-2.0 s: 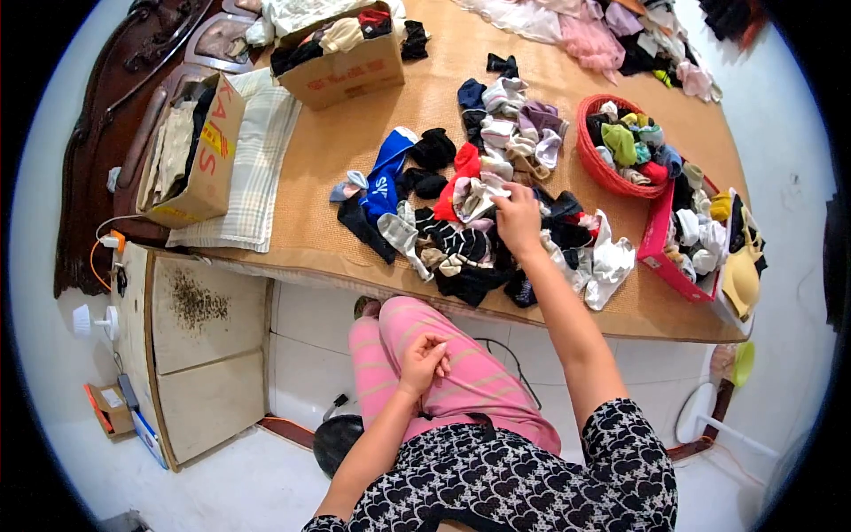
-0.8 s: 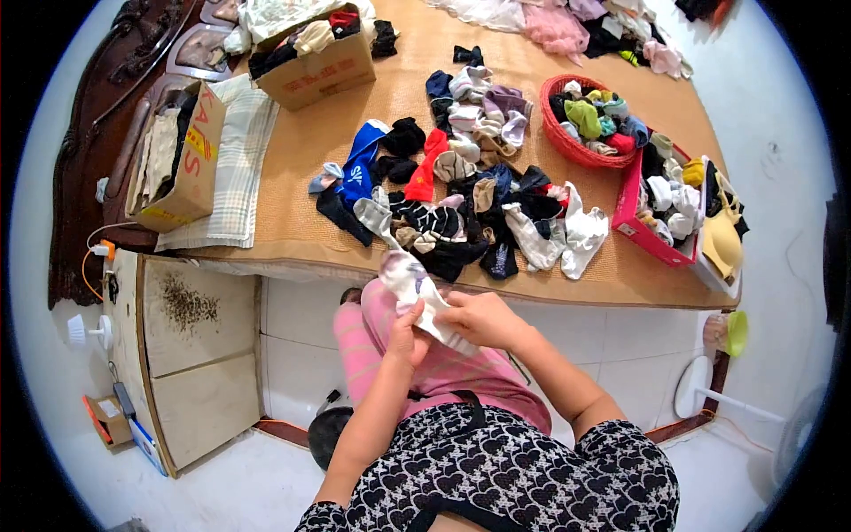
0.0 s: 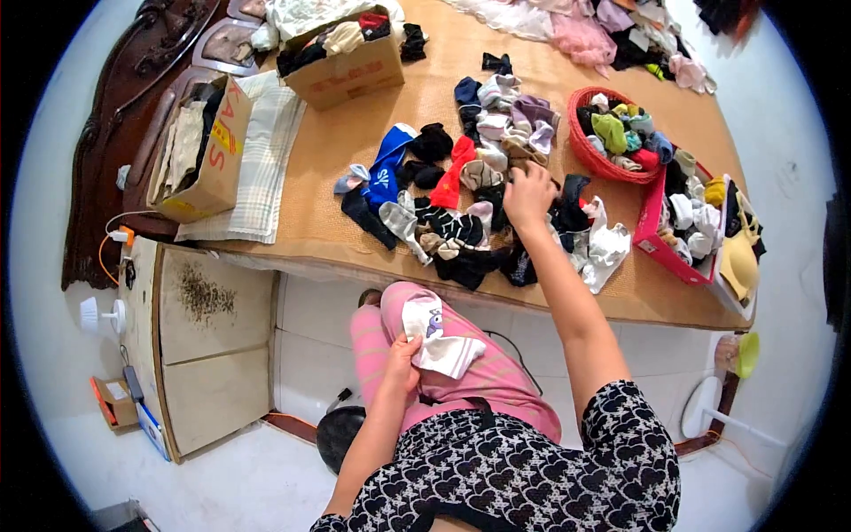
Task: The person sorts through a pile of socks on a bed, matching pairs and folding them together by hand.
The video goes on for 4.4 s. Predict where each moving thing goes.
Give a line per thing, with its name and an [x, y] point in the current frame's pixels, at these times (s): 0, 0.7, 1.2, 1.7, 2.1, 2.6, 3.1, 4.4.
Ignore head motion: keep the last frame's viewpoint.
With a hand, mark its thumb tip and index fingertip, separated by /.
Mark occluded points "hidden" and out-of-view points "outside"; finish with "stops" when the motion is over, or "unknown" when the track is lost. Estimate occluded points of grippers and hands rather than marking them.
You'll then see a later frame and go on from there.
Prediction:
white sock with purple cartoon print: [435, 335] [435, 336] [430, 337] [453, 343] [412, 344] [372, 350] [394, 361] [416, 349]
white sock with purple cartoon print: [481, 217] [517, 202] [444, 266] [418, 337] [468, 357] [410, 344] [396, 358] [414, 348]
left hand: [418, 336]/[421, 326] [411, 327]/[421, 321] [407, 338]/[411, 329] [401, 335]/[412, 333] [393, 344]/[395, 325] [411, 371]/[395, 339] [394, 356]/[394, 334] [398, 339]/[400, 345]
right hand: [511, 184]/[516, 171] [527, 190]/[531, 196] [459, 257]/[472, 229] [458, 379]/[436, 376] [488, 341]/[484, 325] [408, 349]/[407, 316] [401, 342]/[391, 302] [451, 386]/[440, 383]

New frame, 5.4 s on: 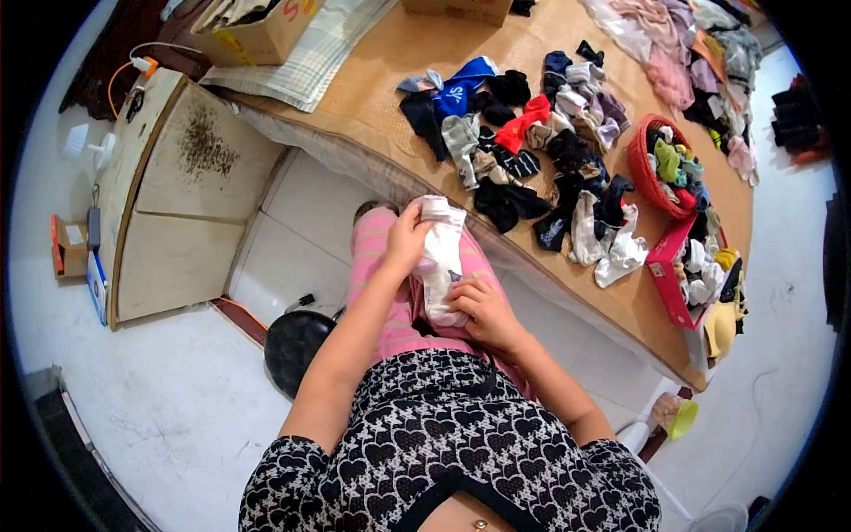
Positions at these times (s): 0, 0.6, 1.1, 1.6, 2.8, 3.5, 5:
white sock with purple cartoon print: [441, 261] [439, 262] [440, 257] [435, 244] [437, 243] [454, 256] [483, 246]
white sock with purple cartoon print: [441, 258] [439, 260] [440, 254] [435, 241] [437, 243] [454, 256] [483, 246]
left hand: [429, 221]/[430, 208] [430, 242]/[412, 243] [425, 263]/[417, 246] [430, 289]/[432, 277] [432, 247]/[408, 224] [439, 272]/[444, 258] [467, 260]/[463, 236]
right hand: [466, 314]/[453, 307] [456, 323]/[449, 313] [456, 293]/[460, 286] [445, 279]/[454, 261] [444, 258]/[454, 238] [464, 265]/[470, 246] [506, 234]/[488, 226]

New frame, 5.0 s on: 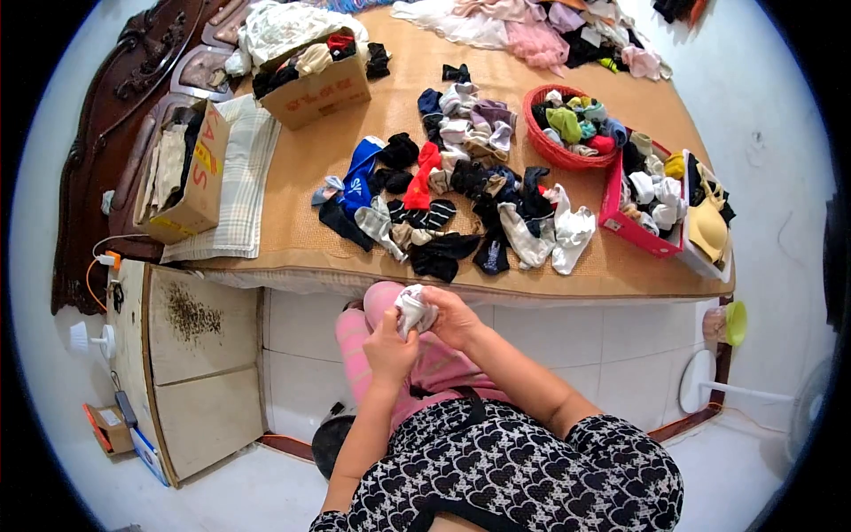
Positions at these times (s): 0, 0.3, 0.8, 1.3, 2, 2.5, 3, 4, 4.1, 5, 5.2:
white sock with purple cartoon print: [415, 310] [413, 313] [426, 302] [436, 295] [435, 301] [480, 242] [593, 129] [589, 135] stops
white sock with purple cartoon print: [415, 310] [413, 313] [426, 302] [436, 295] [435, 301] [480, 242] [593, 129] [589, 135] stops
pair of mauve socks: [491, 114] [491, 114] [491, 114] [491, 114] [491, 114] [491, 114] [491, 114] [491, 114] [491, 114] [465, 231] [436, 303]
left hand: [411, 326]/[395, 310] [417, 331]/[405, 316] [420, 316]/[407, 295] [416, 305]/[412, 295] [431, 305]/[419, 311] [451, 262]/[448, 247] [440, 264]/[418, 229] [438, 265]/[418, 230] [438, 266]/[418, 232] [436, 263]/[417, 243] [388, 280]/[421, 276]
right hand: [425, 292]/[410, 293] [417, 331]/[410, 328] [431, 290]/[424, 279] [442, 294]/[435, 271] [442, 302]/[445, 284] [490, 241]/[502, 233] [556, 113]/[556, 104] [511, 140]/[499, 131] [499, 143]/[488, 138] [463, 211]/[466, 214] [426, 296]/[418, 297]

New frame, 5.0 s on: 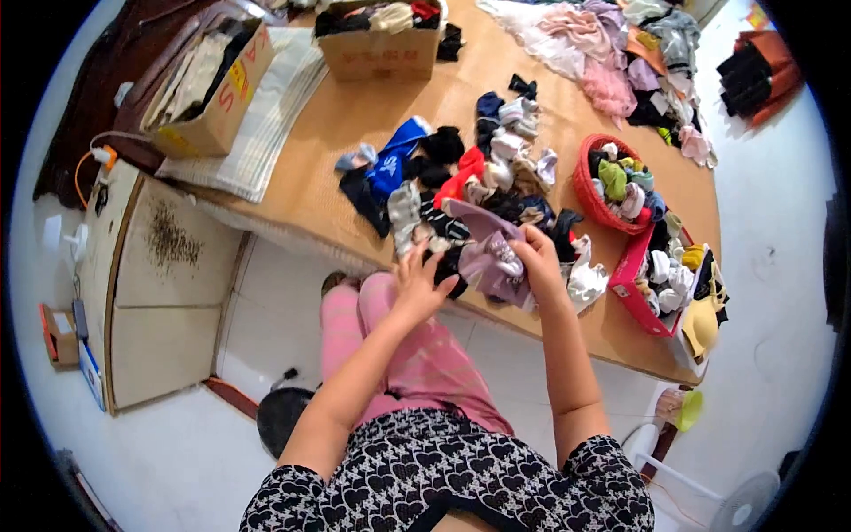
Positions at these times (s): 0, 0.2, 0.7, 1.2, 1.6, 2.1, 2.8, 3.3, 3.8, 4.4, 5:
pair of mauve socks: [492, 255] [437, 319] [403, 325] [392, 334] [405, 335] [410, 334] [424, 331] [416, 339] [436, 282] [399, 334] [402, 325]
left hand: [454, 278]/[440, 250] [403, 282]/[437, 288] [340, 307]/[351, 298] [346, 321]/[365, 307] [354, 313]/[379, 303] [393, 339]/[403, 319] [400, 341]/[417, 335] [392, 351]/[415, 344] [398, 338]/[410, 350] [395, 339]/[407, 334] [405, 354]/[410, 346]
right hand: [509, 242]/[510, 247] [442, 315]/[432, 312] [443, 340]/[450, 323] [403, 334]/[396, 330] [431, 340]/[419, 338] [413, 340]/[410, 311] [414, 334]/[419, 326] [400, 349]/[403, 339] [425, 302]/[439, 273] [406, 393]/[398, 383] [406, 361]/[410, 338]

